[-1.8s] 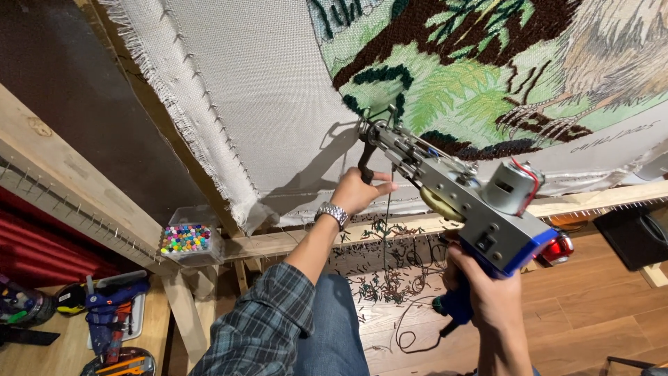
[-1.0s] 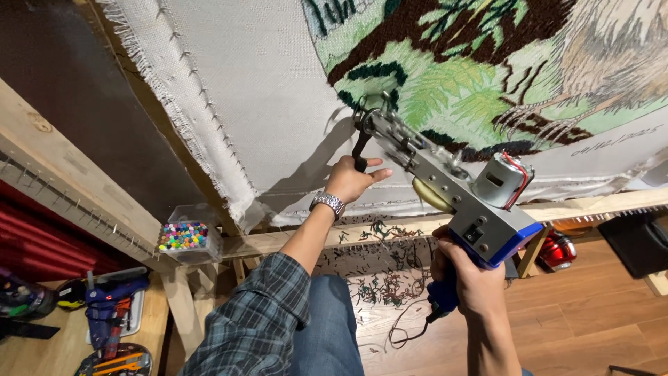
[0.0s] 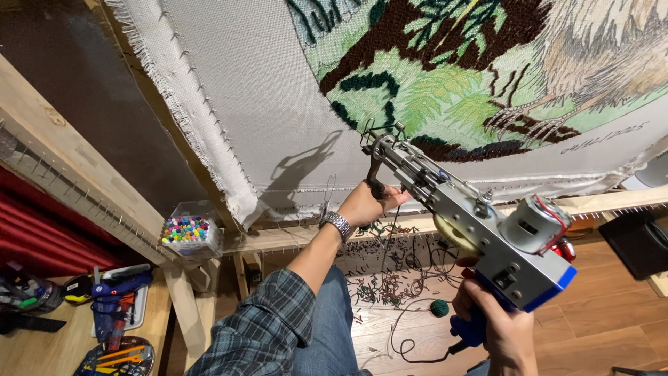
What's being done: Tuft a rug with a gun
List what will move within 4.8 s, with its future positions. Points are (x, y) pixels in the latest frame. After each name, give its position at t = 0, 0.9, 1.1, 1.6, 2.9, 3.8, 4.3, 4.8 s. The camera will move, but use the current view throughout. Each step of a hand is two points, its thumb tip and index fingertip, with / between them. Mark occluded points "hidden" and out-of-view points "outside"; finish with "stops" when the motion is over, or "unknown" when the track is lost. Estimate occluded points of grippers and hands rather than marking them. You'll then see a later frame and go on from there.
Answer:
silver and blue tufting gun: (480, 230) (450, 197) (444, 188) (451, 192) (472, 219) (450, 193) (475, 225) (512, 239)
left hand: (410, 195)/(405, 207) (399, 179)/(387, 174) (395, 170)/(383, 168) (399, 171)/(386, 160) (409, 200)/(407, 195) (401, 173)/(388, 168) (404, 192)/(400, 200) (359, 131)/(362, 130)
right hand: (467, 281)/(466, 272) (436, 243)/(434, 239) (430, 234)/(435, 244) (438, 239)/(445, 241) (461, 271)/(452, 251) (437, 238)/(433, 236) (457, 272)/(467, 282) (497, 294)/(489, 275)

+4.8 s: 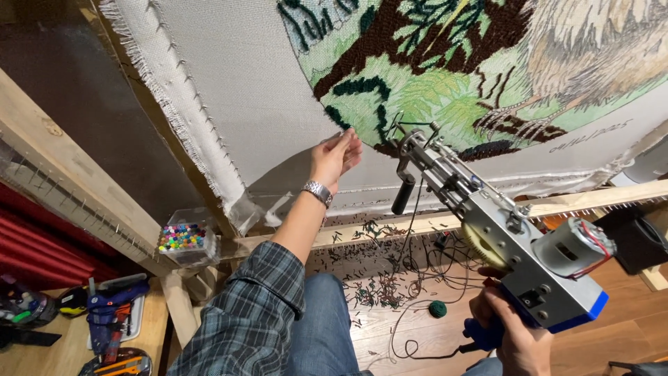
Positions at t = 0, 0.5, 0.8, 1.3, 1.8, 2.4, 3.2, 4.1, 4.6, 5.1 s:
silver and blue tufting gun: (501, 236) (497, 240) (486, 242) (478, 243) (474, 238) (464, 223) (441, 199) (477, 234) (467, 230) (461, 222)
left hand: (351, 136)/(354, 135) (372, 204)/(373, 180) (382, 218)/(384, 201) (404, 213)/(400, 217) (395, 221)/(390, 230) (400, 215)/(390, 204) (387, 182)/(377, 170) (402, 194)/(399, 194) (391, 210)/(387, 209) (394, 206)/(385, 204)
right hand: (489, 290)/(480, 272) (486, 295)/(483, 278) (478, 297)/(472, 277) (475, 298)/(469, 285) (468, 292)/(457, 274) (456, 272)/(449, 259) (433, 245)/(428, 243) (467, 285)/(464, 263) (460, 283)/(450, 266) (453, 276)/(447, 261)

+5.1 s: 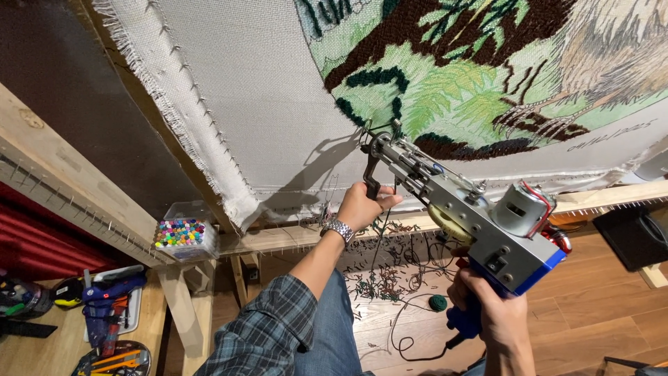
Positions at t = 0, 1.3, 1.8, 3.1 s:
silver and blue tufting gun: (472, 216) (477, 215) (498, 234) (470, 210)
left hand: (401, 198)/(391, 195) (398, 179)/(394, 181) (418, 190)/(412, 191) (405, 198)/(399, 189)
right hand: (463, 273)/(456, 257) (465, 272)/(462, 258) (487, 295)/(483, 272) (461, 269)/(454, 255)

